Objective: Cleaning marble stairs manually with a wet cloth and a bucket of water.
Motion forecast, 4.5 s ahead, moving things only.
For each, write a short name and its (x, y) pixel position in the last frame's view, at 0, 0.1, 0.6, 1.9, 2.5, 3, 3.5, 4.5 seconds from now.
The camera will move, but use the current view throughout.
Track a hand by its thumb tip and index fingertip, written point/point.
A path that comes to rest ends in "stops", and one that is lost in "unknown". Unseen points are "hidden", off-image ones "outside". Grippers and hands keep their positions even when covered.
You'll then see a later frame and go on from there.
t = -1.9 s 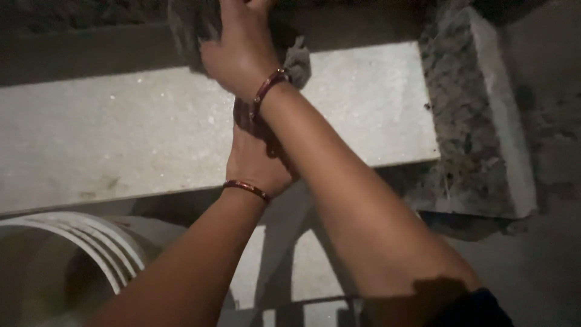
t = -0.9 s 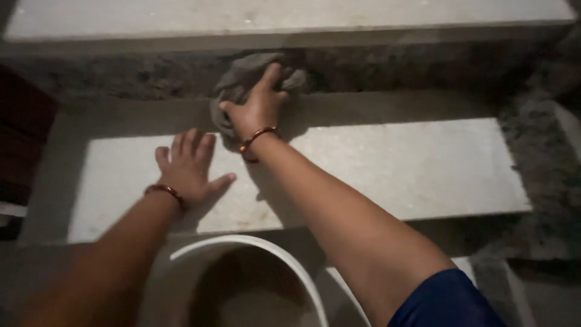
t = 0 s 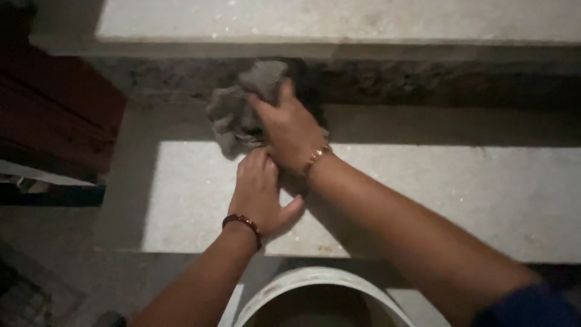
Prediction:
grey cleaning cloth: (252, 102) (225, 102) (117, 114) (356, 150) (217, 160) (402, 232) outside outside
white plastic bucket: (322, 307) (322, 307) (322, 307) (322, 307) (322, 307) outside outside outside
left hand: (300, 198)/(275, 155) (299, 201)/(278, 162) (289, 185)/(283, 165) (293, 186)/(273, 148) (190, 191)/(178, 183) (263, 288)/(249, 253) (265, 277)/(262, 260) outside
right hand: (261, 132)/(250, 96) (236, 126)/(214, 97) (150, 141)/(141, 129) (345, 193)/(342, 152) (232, 204)/(191, 180) (408, 257)/(384, 242) outside outside

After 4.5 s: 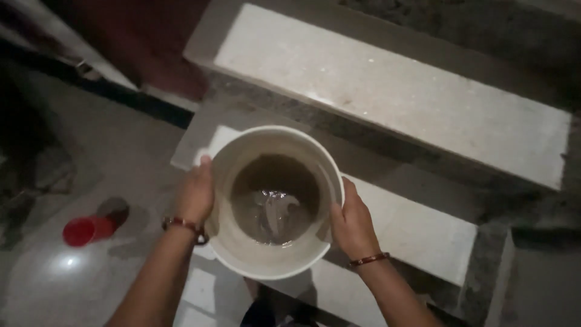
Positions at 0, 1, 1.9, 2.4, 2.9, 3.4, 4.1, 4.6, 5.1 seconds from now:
grey cleaning cloth: (277, 209) (277, 209) (264, 245) (240, 232) (253, 235) (230, 245) (219, 234) (210, 225) (241, 224)
white plastic bucket: (274, 202) (245, 242) (215, 250) stops
left hand: (205, 157)/(210, 175) (182, 225)/(193, 239) (211, 240)/(224, 223) (212, 242)/(220, 214) (216, 243)/(222, 218) (209, 246)/(216, 209) (214, 245)/(220, 210) (240, 254)/(244, 209) (235, 246)/(228, 205)
right hand: (335, 204)/(341, 179) (298, 212)/(294, 197) (241, 240)/(240, 234) (244, 222)/(246, 208) (246, 236)/(249, 222) (233, 234)/(230, 229) (235, 235)/(233, 232) (174, 254)/(179, 249) (256, 210)/(249, 196)

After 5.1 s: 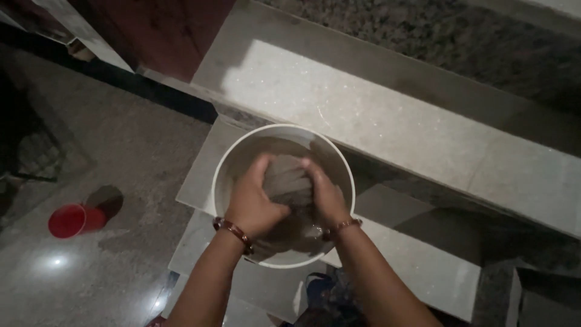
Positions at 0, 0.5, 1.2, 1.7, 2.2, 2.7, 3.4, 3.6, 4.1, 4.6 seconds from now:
grey cleaning cloth: (289, 182) (288, 154) (281, 182) (295, 199) (283, 206) (250, 118) (266, 90) (280, 81) (247, 72) (332, 100)
left hand: (285, 202)/(277, 160) (279, 186)/(257, 129) (250, 166)/(268, 163) (307, 205)/(312, 180) (323, 235)/(322, 234) (246, 104)/(247, 90) (212, 91)/(207, 79) (226, 80)/(219, 70) (207, 51)/(183, 35) (260, 94)/(247, 38)
right hand: (307, 166)/(296, 153) (352, 145)/(299, 142) (301, 154)/(288, 153) (272, 170)/(264, 177) (248, 209)/(254, 206) (265, 79)/(253, 102) (285, 110)/(268, 69) (234, 119)/(228, 85) (206, 64)/(203, 57) (308, 89)/(307, 69)

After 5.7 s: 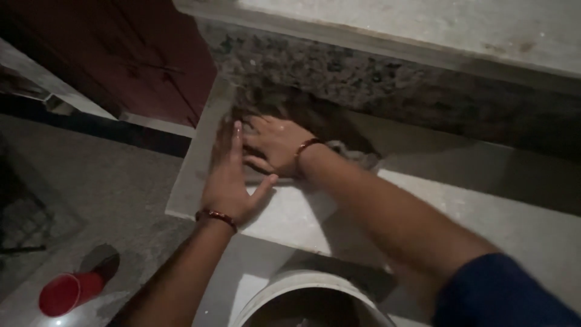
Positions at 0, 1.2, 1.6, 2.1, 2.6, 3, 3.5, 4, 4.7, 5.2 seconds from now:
grey cleaning cloth: (295, 150) (336, 185) (286, 145) (267, 136) (295, 146) (384, 166) (396, 137) (335, 63) (340, 96) (377, 97)
left hand: (275, 179)/(236, 123) (276, 178)/(255, 127) (276, 193)/(236, 141) (253, 180)/(223, 135) (226, 152)/(215, 129) (335, 171)/(336, 135) (336, 133)/(324, 103) (322, 126)/(298, 101) (314, 118)/(295, 96) (320, 122)/(299, 90)
right hand: (248, 160)/(240, 140) (287, 225)/(276, 199) (239, 157)/(236, 131) (212, 134)/(205, 106) (251, 172)/(249, 155) (344, 211)/(330, 193) (339, 141)/(334, 123) (322, 58)/(332, 35) (324, 96)/(311, 77) (340, 94)/(340, 80)

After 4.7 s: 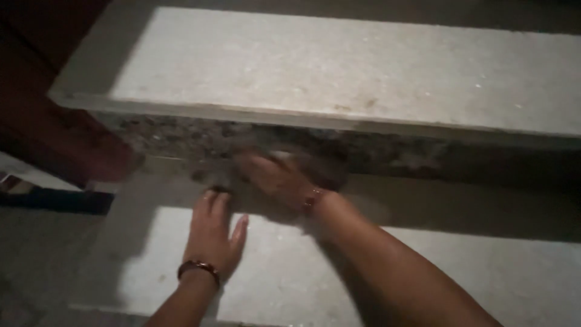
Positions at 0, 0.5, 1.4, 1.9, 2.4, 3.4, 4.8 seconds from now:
grey cleaning cloth: (277, 177) (314, 177) (198, 180) (396, 244) (303, 236) outside (517, 259)
left hand: (242, 218)/(221, 194) (249, 222)/(222, 190) (230, 235)/(228, 214) (244, 223)/(227, 204) (244, 223)/(225, 195) (454, 318)/(437, 275) (396, 251)/(367, 221)
right hand: (261, 180)/(242, 163) (274, 179)/(272, 165) (205, 194)/(197, 185) (378, 222)/(403, 210) (260, 231)/(259, 194) outside (494, 223)/(509, 211)

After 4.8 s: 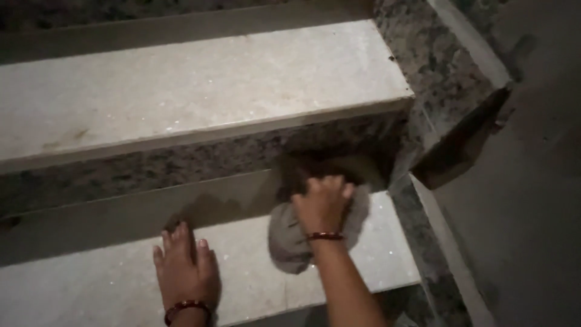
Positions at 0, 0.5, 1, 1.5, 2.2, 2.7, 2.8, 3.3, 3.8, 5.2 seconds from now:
grey cleaning cloth: (313, 223) (238, 242) (331, 214) (354, 283) (279, 231) (294, 219) (323, 214) (246, 267) (249, 282) (125, 172)
left hand: (201, 242)/(179, 222) (186, 236)/(170, 217) (186, 241)/(170, 218) (189, 238)/(172, 217) (182, 234)/(164, 216) (178, 234)/(164, 217) (176, 233)/(161, 216) (183, 216)/(170, 197) (238, 247)/(224, 223) (249, 232)/(214, 212)
right hand: (293, 198)/(304, 186) (191, 220)/(196, 206) (327, 183)/(338, 169) (347, 284)/(359, 250) (231, 221)/(242, 188) (272, 208)/(282, 174) (302, 206)/(313, 172) (219, 281)/(229, 244) (224, 304)/(243, 258) (188, 158)/(237, 140)

